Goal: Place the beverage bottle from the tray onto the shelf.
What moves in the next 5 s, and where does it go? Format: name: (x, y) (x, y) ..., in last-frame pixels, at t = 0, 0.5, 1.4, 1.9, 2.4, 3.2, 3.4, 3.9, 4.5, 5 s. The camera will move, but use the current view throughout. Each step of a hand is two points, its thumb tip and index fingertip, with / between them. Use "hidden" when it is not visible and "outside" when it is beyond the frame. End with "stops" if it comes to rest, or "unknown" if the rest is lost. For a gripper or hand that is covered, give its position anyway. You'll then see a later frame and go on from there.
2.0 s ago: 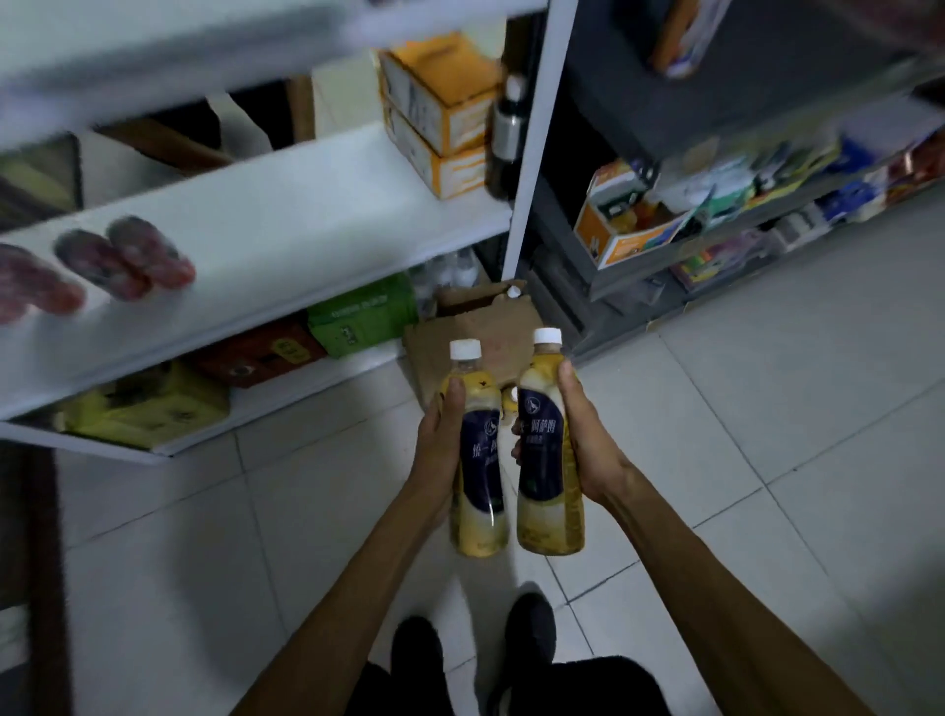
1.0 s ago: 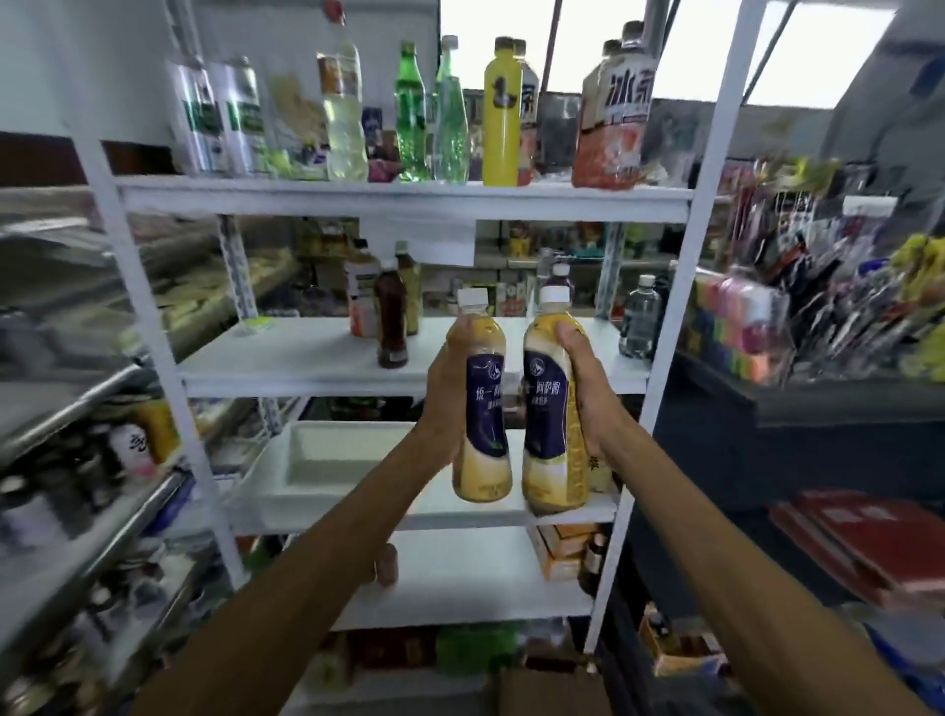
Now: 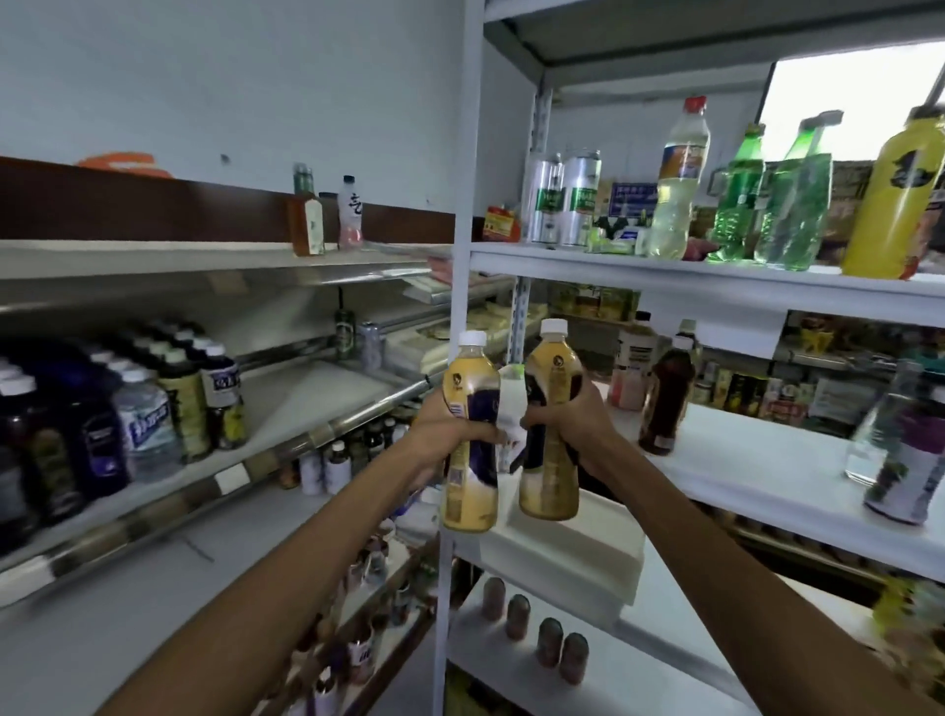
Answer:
yellow milk tea bottle with navy label: (471, 437) (380, 408) (310, 359) (284, 353) (284, 345) (254, 343) (243, 341) (245, 333) (248, 322) (248, 322)
yellow milk tea bottle with navy label: (549, 425) (439, 402) (335, 363) (318, 354) (308, 359) (308, 359) (308, 359) (307, 359) (266, 355) (237, 363)
left hand: (494, 449)/(491, 416) (405, 426)/(390, 402) (323, 370)/(293, 366) (289, 369)/(253, 362) (282, 390)/(259, 391) (250, 388)/(238, 391) (242, 387)/(226, 391) unknown
right hand: (521, 428)/(535, 398) (417, 407)/(429, 377) (316, 369)/(331, 350) (305, 361)/(318, 339) (293, 365)/(306, 347) (296, 382)/(308, 367) (295, 382)/(308, 366) (297, 385)/(308, 367) (263, 386)/(264, 372) (224, 395)/(239, 380)

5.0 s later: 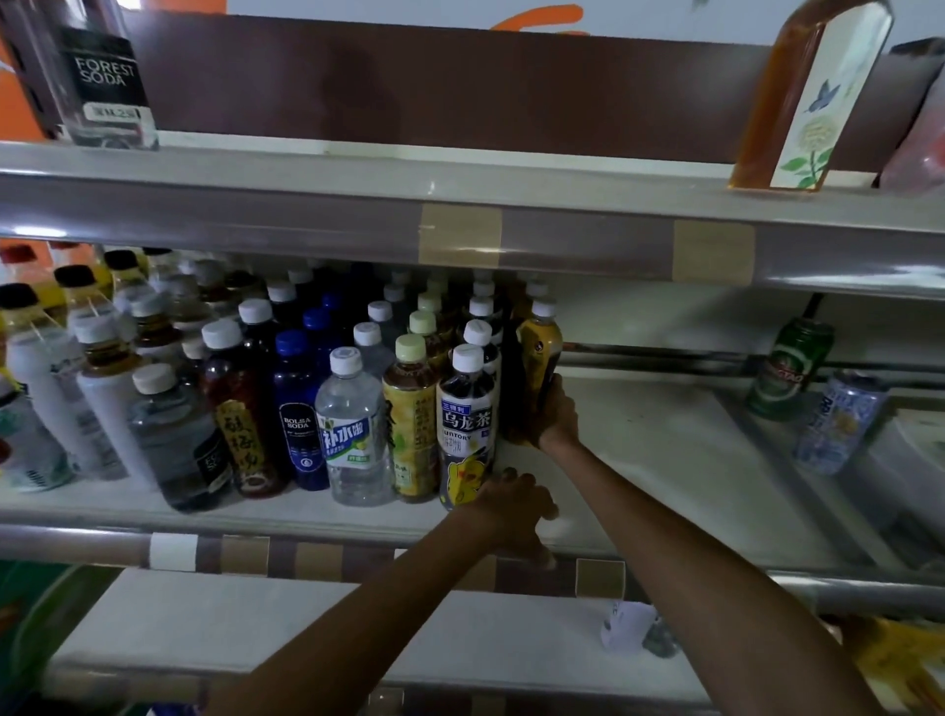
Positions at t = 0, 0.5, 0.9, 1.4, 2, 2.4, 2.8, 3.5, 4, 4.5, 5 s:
left hand: (554, 555)/(554, 498) (552, 559)/(550, 505) (555, 561)/(553, 503) (569, 556)/(554, 498) (638, 691)/(655, 644) outside unknown
right hand: (500, 411)/(537, 393) (500, 418)/(536, 392) (532, 458)/(557, 417) (575, 462)/(598, 427) (654, 681)/(675, 690) outside unknown

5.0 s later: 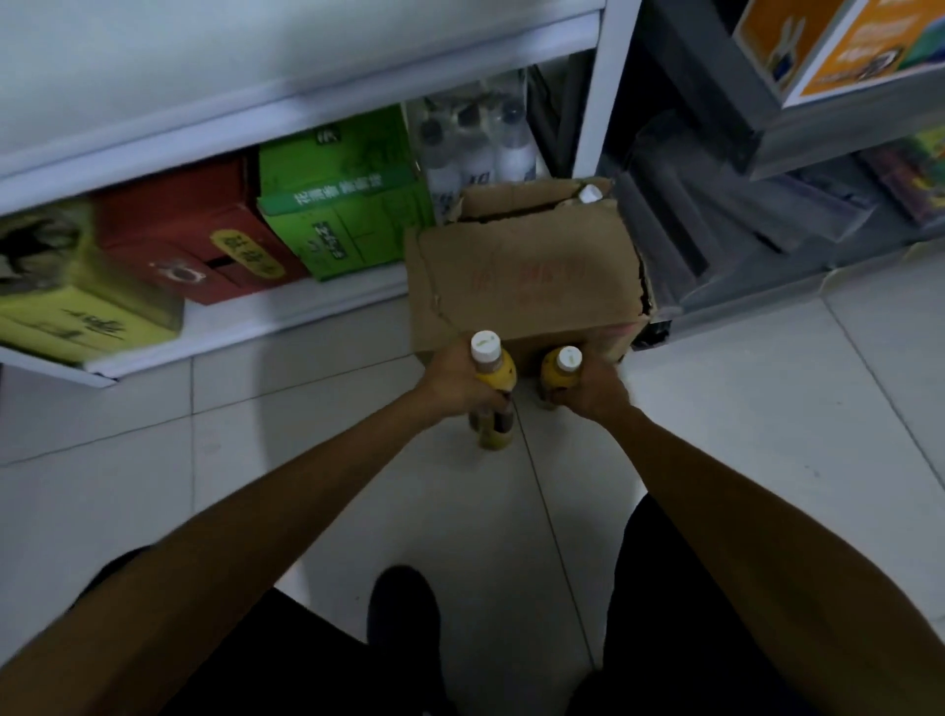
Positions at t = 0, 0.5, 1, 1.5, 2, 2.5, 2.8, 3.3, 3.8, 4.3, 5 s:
yellow milk tea bottle with navy label: (492, 390) (430, 299) (433, 309) (381, 319) hidden hidden hidden hidden hidden hidden hidden
yellow milk tea bottle with navy label: (558, 378) (570, 380) (559, 361) (567, 350) hidden hidden hidden hidden hidden hidden hidden
left hand: (514, 415)/(497, 378) (446, 295)/(415, 252) (454, 264)/(449, 262) (444, 286)/(413, 254) unknown
right hand: (545, 399)/(571, 355) (555, 380)/(570, 350) (561, 334)/(557, 323) (534, 275)/(542, 305) unknown

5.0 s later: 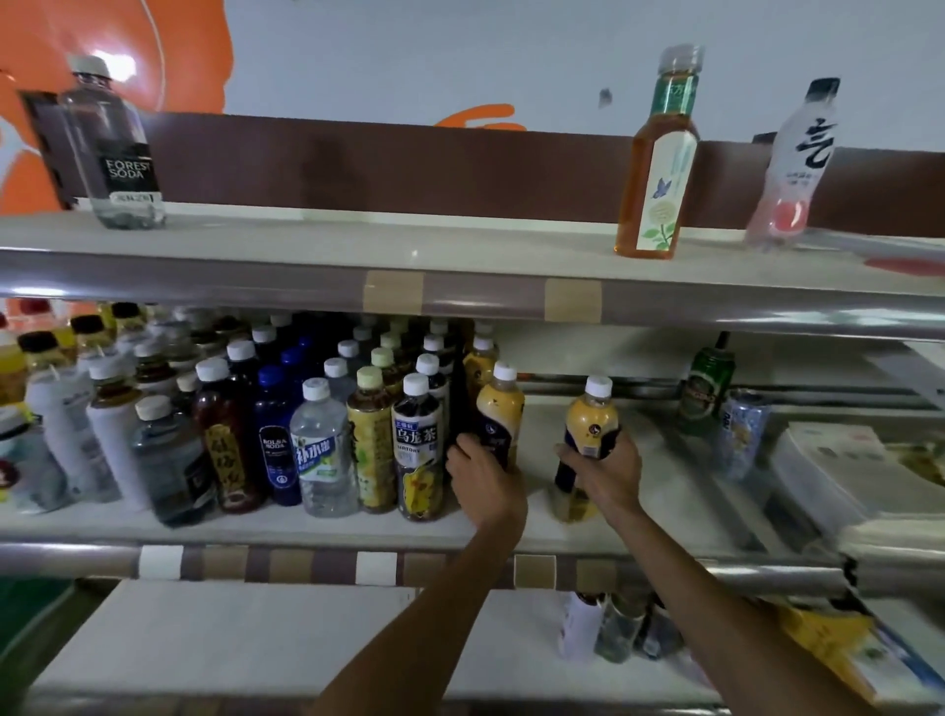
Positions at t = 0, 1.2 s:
yellow milk tea bottle with navy label: (496, 431) (476, 425)
left hand: (511, 464)/(469, 441) (476, 524)/(466, 517)
right hand: (555, 447)/(586, 432) (550, 489)/(584, 454)

